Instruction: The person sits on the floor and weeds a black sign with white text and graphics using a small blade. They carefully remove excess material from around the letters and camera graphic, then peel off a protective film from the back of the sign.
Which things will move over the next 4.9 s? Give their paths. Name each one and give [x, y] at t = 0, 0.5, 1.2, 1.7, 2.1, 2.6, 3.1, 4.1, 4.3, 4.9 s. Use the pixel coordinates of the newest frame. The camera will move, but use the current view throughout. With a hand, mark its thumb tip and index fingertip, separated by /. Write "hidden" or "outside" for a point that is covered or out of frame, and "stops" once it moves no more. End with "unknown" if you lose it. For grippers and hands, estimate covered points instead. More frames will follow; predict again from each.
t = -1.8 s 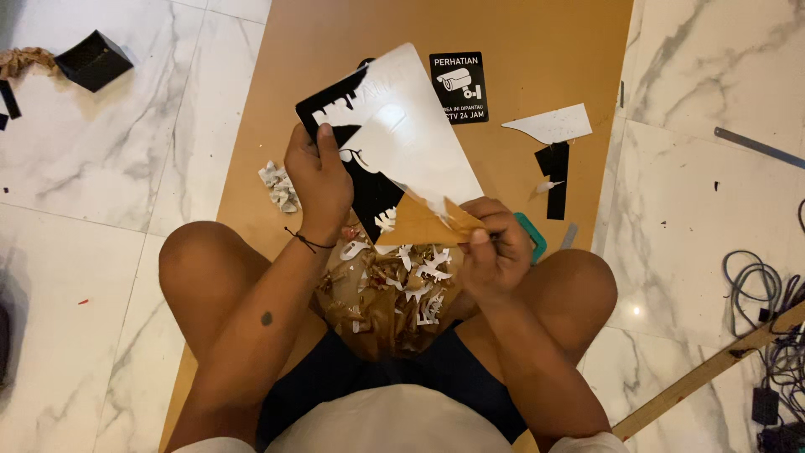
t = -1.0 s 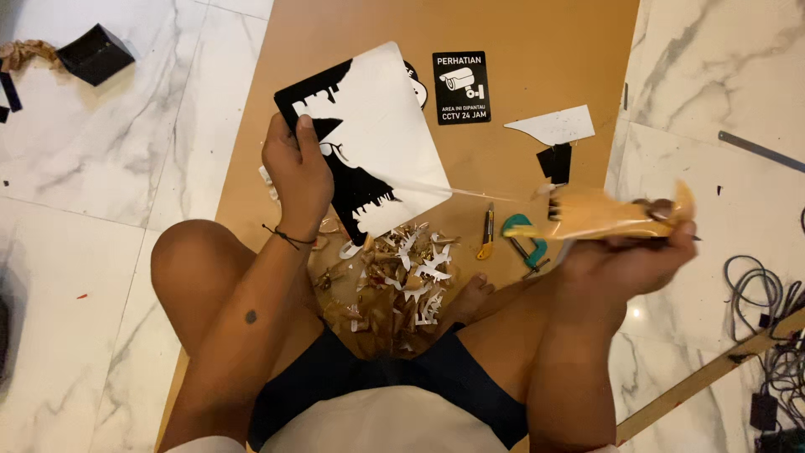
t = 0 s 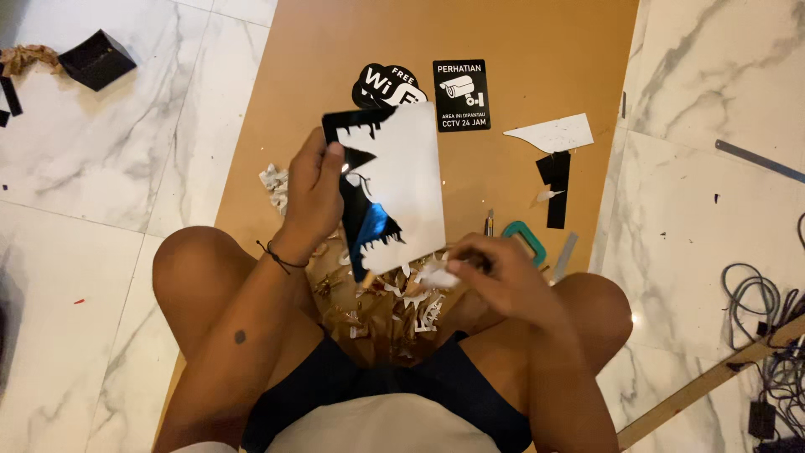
black CCTV sign with white lettering: [387, 191] [432, 250] [425, 254] [425, 254] [422, 258] [425, 254] [423, 247] [423, 246] [421, 240] [419, 234]
left hand: [333, 144]/[350, 145] [400, 218]/[418, 189] [400, 221]/[420, 198] [401, 221]/[424, 197] [404, 227]/[422, 197] [395, 217]/[420, 192] [392, 211]/[412, 188] [394, 213]/[411, 189] [399, 209]/[407, 182] [404, 189]/[394, 203]
right hand: [449, 264]/[445, 263] [422, 209]/[421, 200] [419, 203]/[413, 206] [424, 205]/[424, 205] [426, 200]/[424, 212] [433, 207]/[432, 220] [438, 206]/[445, 203] [451, 199]/[448, 209] [457, 200]/[452, 209] [487, 196]/[477, 198]

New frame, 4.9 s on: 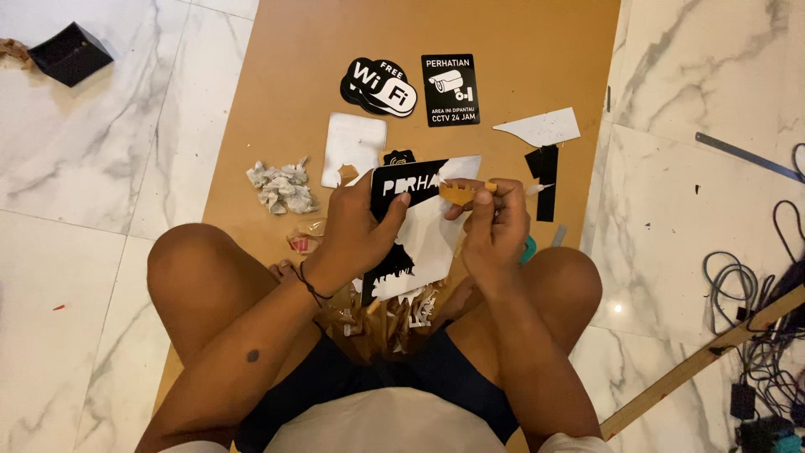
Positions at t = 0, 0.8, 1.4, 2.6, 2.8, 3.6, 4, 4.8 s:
black CCTV sign with white lettering: [418, 230] [413, 224] [414, 228] [401, 229] [376, 215] [418, 233] [424, 225] [417, 229]
craft knife with long yellow handle: hidden [489, 234] [505, 229] [556, 223] [588, 224] hidden hidden hidden
narrow strip of brown masking film: [460, 193] [490, 186] [511, 183] [557, 193] [637, 191] hidden hidden hidden
left hand: [403, 185]/[393, 199] [392, 181]/[383, 198] [393, 181]/[382, 196] [377, 183]/[365, 196] [356, 175]/[338, 189] [419, 214]/[412, 214] [417, 225]/[416, 208] [404, 201]/[398, 207]
right hand: [485, 191]/[475, 194] [529, 182]/[521, 189] [559, 176]/[551, 187] [627, 189]/[613, 195] [663, 203]/[647, 210] [445, 198]/[461, 194] [451, 190]/[455, 196] [481, 189]/[476, 196]

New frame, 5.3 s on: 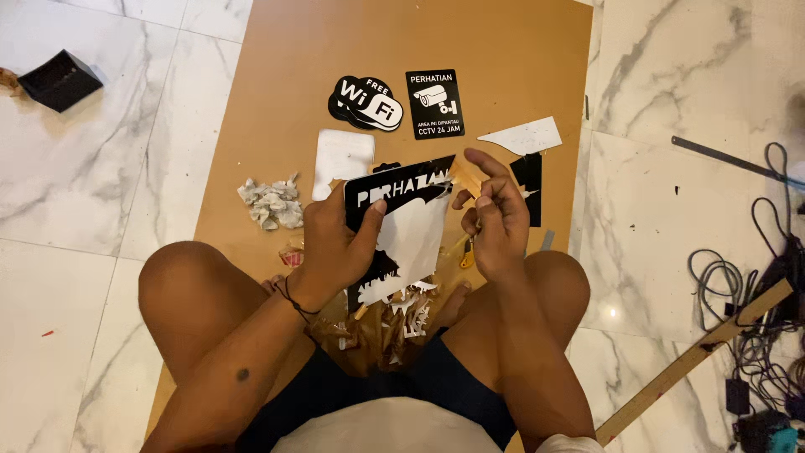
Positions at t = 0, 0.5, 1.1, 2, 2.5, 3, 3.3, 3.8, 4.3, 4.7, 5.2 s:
black CCTV sign with white lettering: [395, 233] [397, 235] [369, 200] [394, 235] [387, 235] [383, 229] [375, 221] [385, 241] [385, 247] [384, 246] [379, 219]
small scrap of brown masking film: [465, 179] [465, 198] hidden hidden hidden hidden hidden hidden hidden hidden hidden
left hand: [375, 196]/[369, 210] [373, 201]/[363, 216] [334, 177]/[326, 194] [365, 200]/[357, 213] [356, 191]/[351, 206] [355, 190]/[344, 209] [346, 182]/[332, 202] [363, 191]/[354, 209] [366, 195]/[363, 204] [363, 189]/[353, 205] [348, 180]/[333, 205]
right hand: [481, 196]/[484, 206] [491, 194]/[488, 209] [445, 238]/[435, 224] [450, 197]/[448, 193] [459, 205]/[454, 211] [479, 212]/[472, 219] [462, 223]/[465, 236] [428, 212]/[421, 212] [433, 212]/[430, 218] [434, 219]/[434, 226] [445, 214]/[445, 221]

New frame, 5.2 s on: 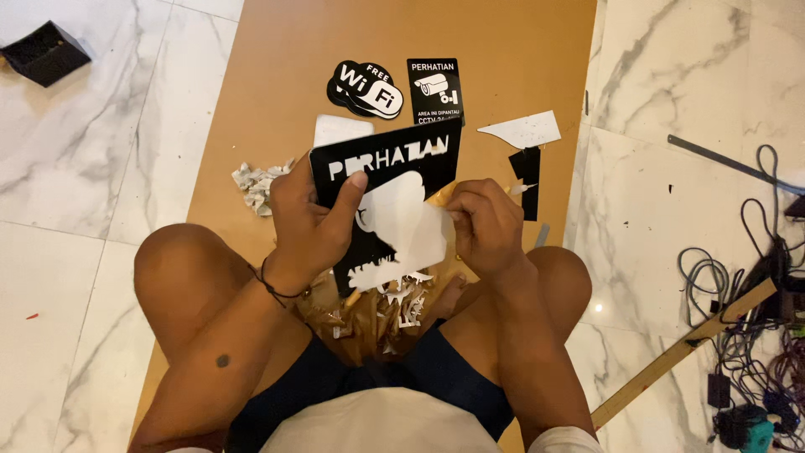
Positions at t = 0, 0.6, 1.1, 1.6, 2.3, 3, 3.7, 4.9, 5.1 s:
black CCTV sign with white lettering: [387, 205] [375, 169] [446, 185] [416, 179] [422, 178] [429, 183] [427, 188] [421, 202] [421, 202]
ragged sheet of brown and white masking film: hidden hidden hidden [412, 141] [416, 137] [431, 140] [435, 145] [425, 156] [423, 157]
left hand: [357, 164]/[340, 189] [342, 175]/[326, 195] [365, 269]/[400, 165] [406, 219]/[418, 180] [389, 188]/[401, 172] [393, 191]/[404, 173] [408, 211]/[412, 191] [390, 187]/[397, 194] [390, 186]/[399, 197]
right hand: [452, 202]/[451, 209] [485, 182]/[476, 181] [484, 158]/[475, 174] [410, 189]/[410, 205] [424, 181]/[422, 195] [466, 159]/[451, 173] [423, 165]/[429, 174] [431, 176]/[429, 189] [433, 177]/[430, 192]

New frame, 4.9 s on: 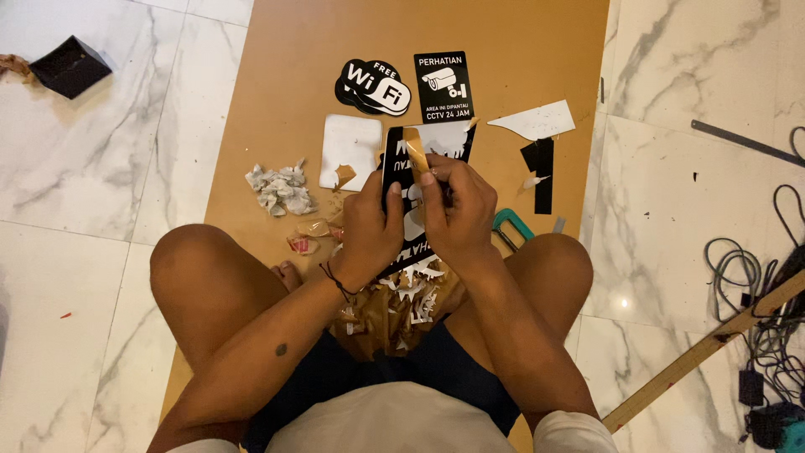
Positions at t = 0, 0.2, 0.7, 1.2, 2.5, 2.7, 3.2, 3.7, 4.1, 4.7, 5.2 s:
black CCTV sign with white lettering: [423, 195] [422, 195] [427, 180] [423, 174] [415, 167] [413, 167] [411, 170] [414, 173] [418, 194] [413, 202] [409, 205]
craft knife with long yellow handle: hidden hidden hidden hidden hidden hidden hidden [455, 227] [454, 225] [478, 222] [498, 219]
ragged sheet of brown and white masking film: [421, 148] [420, 149] [436, 171] [424, 180] [427, 170] [428, 170] [433, 168] [446, 164] [454, 167] [456, 171] [480, 163]
left hand: [391, 181]/[398, 189] [390, 180]/[400, 191] [414, 201]/[414, 191] [411, 199]/[414, 171] [402, 187]/[401, 169] [399, 185]/[399, 170] [398, 184]/[398, 171] [399, 189]/[399, 178] [395, 182]/[400, 198] [382, 177]/[381, 202] [376, 178]/[376, 202]
right hand: [428, 168]/[427, 181] [431, 169]/[429, 185] [439, 158]/[439, 170] [427, 177]/[430, 201] [442, 185]/[442, 203] [443, 185]/[443, 202] [456, 181]/[450, 196] [477, 179]/[472, 187] [483, 160]/[479, 171] [485, 155]/[494, 174] [511, 149]/[514, 159]

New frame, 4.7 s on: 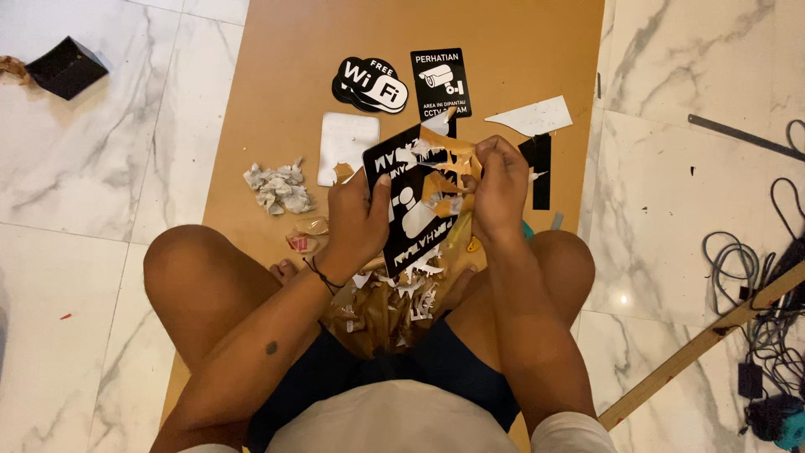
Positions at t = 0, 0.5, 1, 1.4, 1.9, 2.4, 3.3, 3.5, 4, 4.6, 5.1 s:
black CCTV sign with white lettering: [410, 199] [407, 202] [401, 202] [372, 187] [374, 198] [414, 212] [425, 139] [414, 113] [386, 90] [389, 94] [394, 97]
craft knife with long yellow handle: [475, 217] [495, 214] [510, 206] hidden hidden hidden [613, 223] [597, 215] [447, 191] [442, 187] [440, 184]
ragged sheet of brown and white masking film: [453, 167] [476, 158] [502, 155] [587, 164] hidden hidden hidden hidden hidden hidden hidden
left hand: [379, 174]/[379, 199] [373, 175]/[373, 199] [367, 178]/[368, 199] [338, 160]/[330, 187] [329, 158]/[328, 157] [343, 163]/[352, 150] [378, 194]/[368, 179] [381, 196]/[363, 144] [372, 189]/[356, 151] [373, 191]/[353, 156] [376, 191]/[358, 158]
right hand: [482, 150]/[490, 169] [507, 144]/[510, 154] [550, 127]/[553, 142] [636, 152]/[622, 169] [464, 188]/[462, 176] [469, 182]/[450, 179] [628, 192]/[648, 137] [596, 188]/[603, 183] [442, 191]/[432, 172] [444, 185]/[431, 183] [445, 180]/[429, 181]

